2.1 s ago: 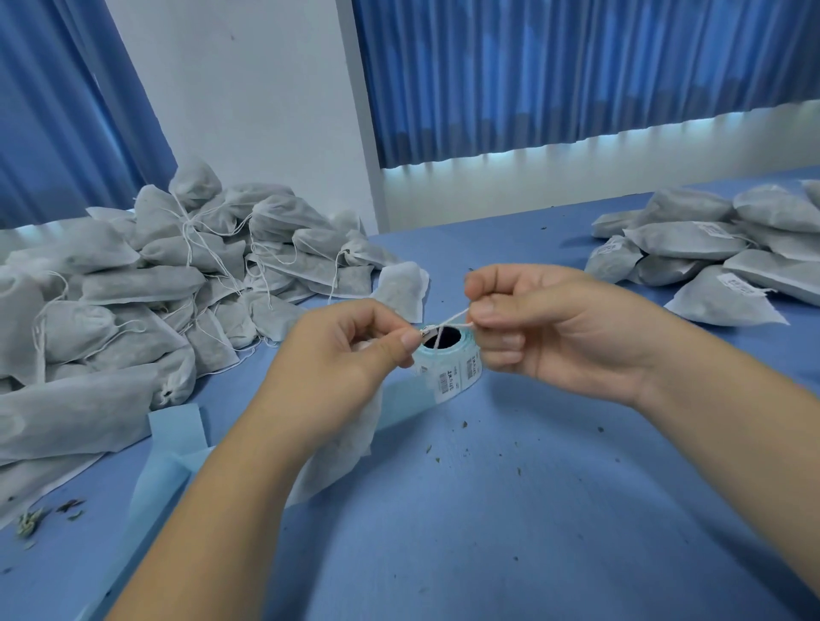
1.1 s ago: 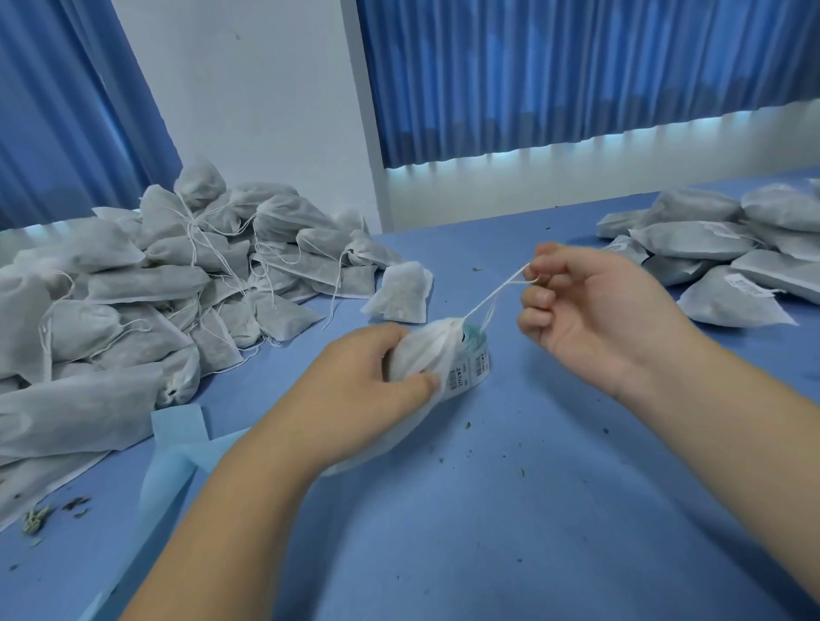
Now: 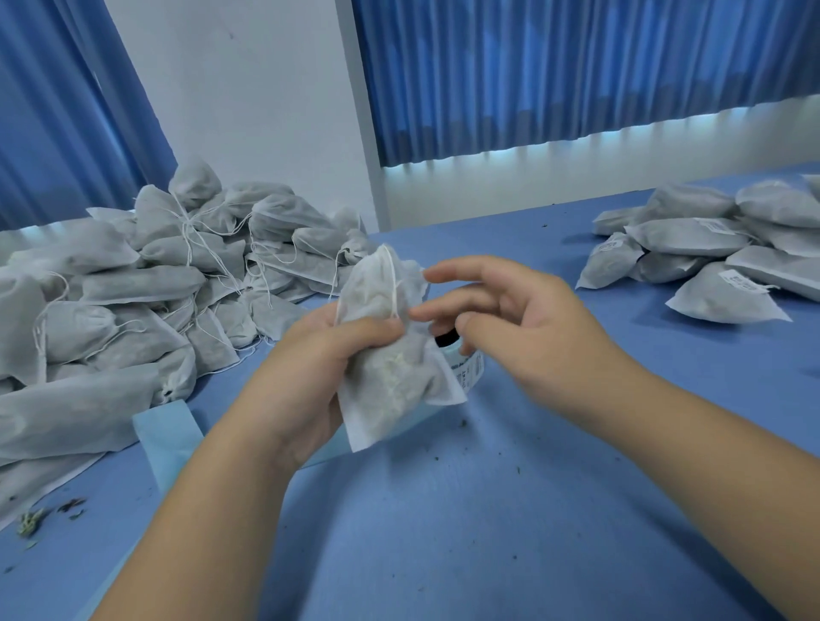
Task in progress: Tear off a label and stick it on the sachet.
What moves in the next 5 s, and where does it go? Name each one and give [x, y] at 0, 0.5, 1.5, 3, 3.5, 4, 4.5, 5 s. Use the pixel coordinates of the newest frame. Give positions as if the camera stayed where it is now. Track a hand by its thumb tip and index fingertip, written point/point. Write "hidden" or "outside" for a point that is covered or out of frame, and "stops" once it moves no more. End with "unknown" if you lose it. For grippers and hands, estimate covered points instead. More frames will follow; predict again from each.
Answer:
small white herb sachet: [388, 359] [387, 393] [397, 421] [409, 429] [403, 430] [400, 428] stops
label roll with blue backing strip: [461, 360] [446, 363] [440, 341] [434, 342] [438, 347] [439, 349] stops
left hand: [403, 332]/[419, 317] [388, 376]/[388, 370] [407, 384]/[411, 380] [415, 390]/[421, 393] [413, 405]/[409, 401] [410, 405]/[403, 401] [408, 406]/[403, 407] [402, 407]/[395, 413]
right hand: [464, 319]/[423, 280] [467, 374]/[449, 361] [459, 391]/[465, 388] [464, 381]/[457, 372] [478, 398]/[479, 376] [483, 399]/[464, 379] [482, 400]/[455, 386] [483, 400]/[457, 379]

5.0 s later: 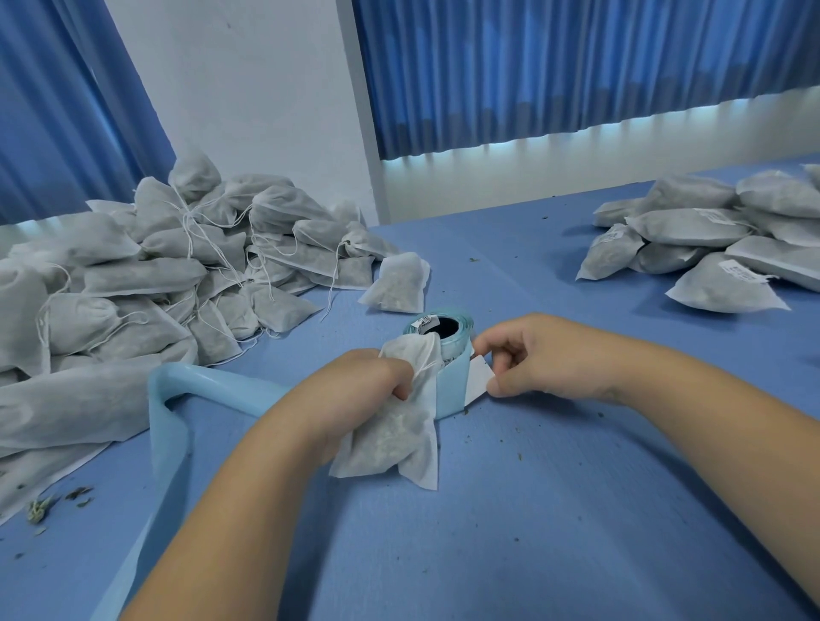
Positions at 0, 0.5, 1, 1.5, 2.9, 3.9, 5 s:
small white herb sachet: [397, 420] [386, 419] [404, 379] [440, 401] [440, 380] [441, 383] [441, 392]
label roll with blue backing strip: [443, 343] [446, 345] [466, 346] hidden hidden hidden hidden
white barcode label: [479, 379] [514, 374] [470, 272] [452, 267] [467, 267] [465, 270] [470, 310]
left hand: [405, 395]/[398, 401] [394, 396]/[384, 392] [412, 356]/[432, 341] [450, 375]/[456, 355] [444, 353]/[455, 336] [442, 353]/[453, 351] [452, 353]/[470, 351]
right hand: [484, 389]/[458, 369] [531, 383]/[501, 376] [490, 304]/[450, 290] [465, 295]/[438, 281] [477, 295]/[444, 295] [477, 295]/[442, 293] [471, 307]/[450, 306]

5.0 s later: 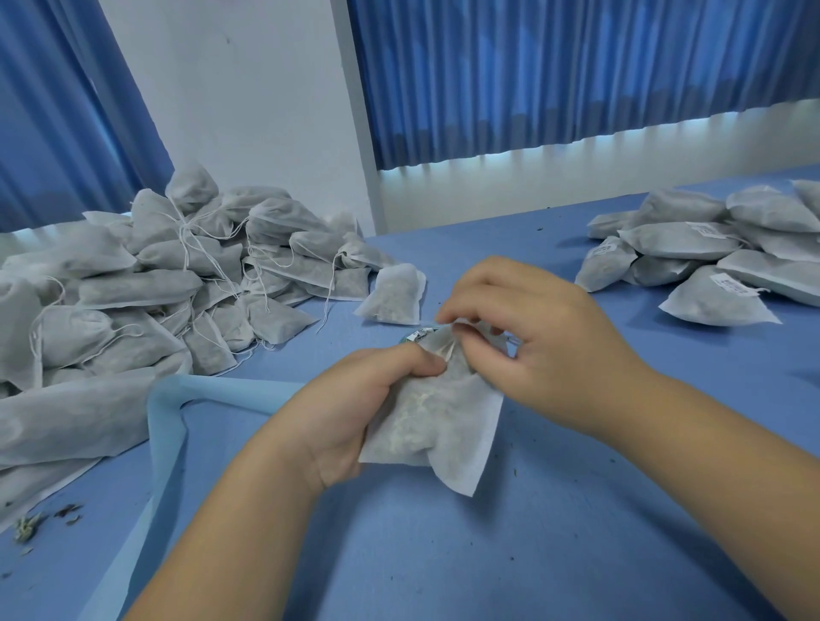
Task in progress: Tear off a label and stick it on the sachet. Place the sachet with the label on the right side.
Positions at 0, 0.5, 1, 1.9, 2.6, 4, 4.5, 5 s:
small white herb sachet: [436, 407] [429, 409] [435, 394] [454, 385] [488, 375] [750, 161] stops
white barcode label: [464, 325] [430, 340] [436, 323] [436, 333] [432, 320] hidden hidden hidden
left hand: [447, 367]/[464, 366] [439, 369]/[462, 357] [429, 315]/[477, 332] [433, 299]/[431, 340] [436, 305]/[449, 325] [478, 260]/[490, 255] [228, 326]/[233, 318] [200, 334]/[201, 324]
right hand: [465, 322]/[444, 321] [462, 342]/[437, 350] [460, 353]/[406, 340] [425, 341]/[427, 347] [445, 290]/[429, 332] [572, 245]/[572, 245] [315, 289]/[311, 292] [264, 315]/[280, 314]

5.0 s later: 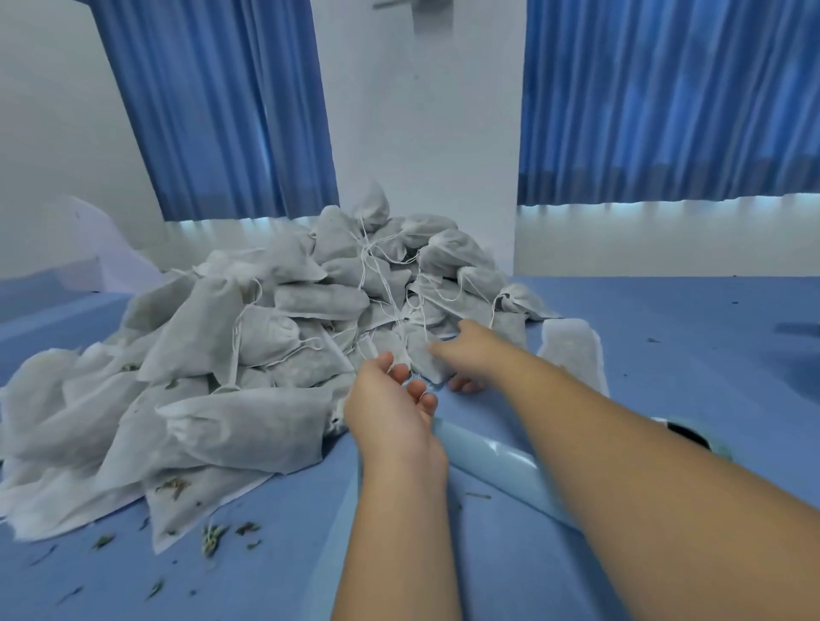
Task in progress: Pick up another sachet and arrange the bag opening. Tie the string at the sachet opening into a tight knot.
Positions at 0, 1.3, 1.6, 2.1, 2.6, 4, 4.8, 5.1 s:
long white herb sachet: [430, 359] [613, 500] [658, 551] outside outside outside outside outside
left hand: [390, 365]/[396, 357] [643, 429]/[643, 409] [677, 482]/[725, 458] [818, 464]/outside outside [782, 455]/[803, 484] [809, 475]/[813, 524] [805, 471]/[805, 520]
right hand: [432, 351]/[445, 352] [708, 429]/[716, 352] [711, 439]/[720, 481] outside [775, 403]/[793, 435] outside/[794, 409] [775, 449]/[805, 480] [754, 507]/[776, 518]

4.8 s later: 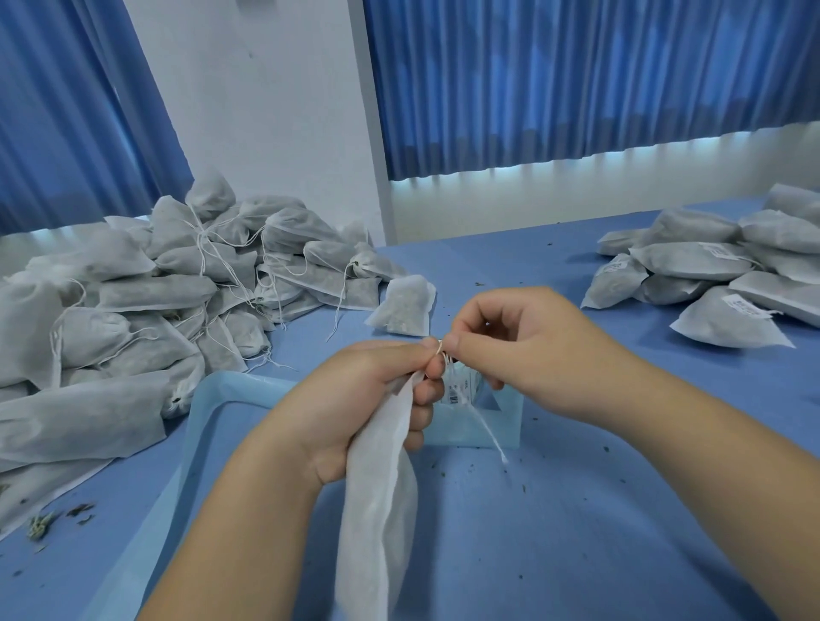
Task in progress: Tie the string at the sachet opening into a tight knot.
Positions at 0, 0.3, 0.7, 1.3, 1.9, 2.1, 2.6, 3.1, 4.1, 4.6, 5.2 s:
long white herb sachet: [378, 499] [380, 500] [375, 503] [373, 498] [379, 508] [376, 501] [377, 480] [381, 484] [389, 489] [393, 483] [371, 477]
left hand: [446, 349]/[436, 378] [446, 347]/[433, 377] [457, 371]/[448, 387] [441, 359]/[439, 386] [446, 388]/[456, 394] [452, 383]/[447, 385] [444, 345]/[439, 368] [445, 346]/[434, 370] [438, 349]/[425, 375] [439, 342]/[433, 369] [428, 347]/[421, 373]
right hand: [439, 338]/[457, 355] [432, 380]/[447, 384] [441, 347]/[458, 360] [447, 354]/[451, 366] [464, 391]/[455, 402] [466, 392]/[459, 403] [435, 355]/[446, 337] [451, 361]/[433, 366] [440, 351]/[446, 357] [436, 350]/[433, 372] [485, 333]/[483, 342]

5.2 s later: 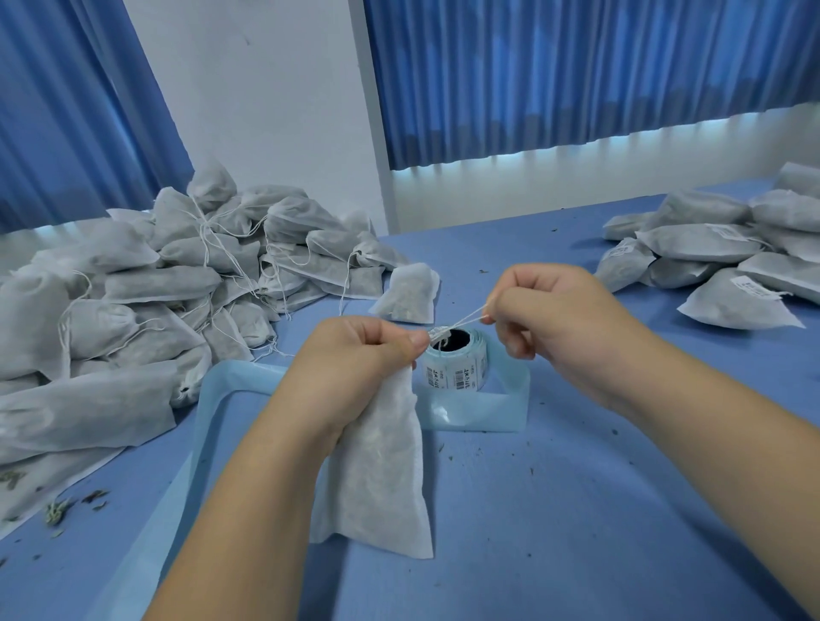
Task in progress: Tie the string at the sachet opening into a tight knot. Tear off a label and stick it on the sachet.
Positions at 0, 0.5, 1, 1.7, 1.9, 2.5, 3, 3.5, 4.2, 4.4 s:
long white herb sachet: [379, 461] [370, 471] [370, 480] [444, 416] [433, 412] [376, 377] [453, 479] [440, 492] [451, 476] [440, 447]
label roll with blue backing strip: [454, 360] [454, 360] [454, 360] [454, 360] [454, 360] [454, 360] [453, 353] [455, 354] [482, 351] [488, 360]
left hand: [433, 332]/[427, 358] [438, 355]/[441, 366] [440, 378]/[442, 388] [427, 331]/[438, 364] [412, 318]/[435, 344] [350, 320]/[353, 338] [488, 404]/[471, 415] [482, 408]/[471, 416] [472, 394]/[474, 410] [453, 394]/[442, 405]
right hand: [492, 317]/[489, 326] [503, 319]/[501, 330] [502, 309]/[506, 324] [450, 338]/[451, 349] [441, 364]/[440, 371] [510, 297]/[494, 297] [477, 379]/[472, 344] [470, 375]/[442, 319] [464, 360]/[491, 353] [475, 348]/[491, 354]

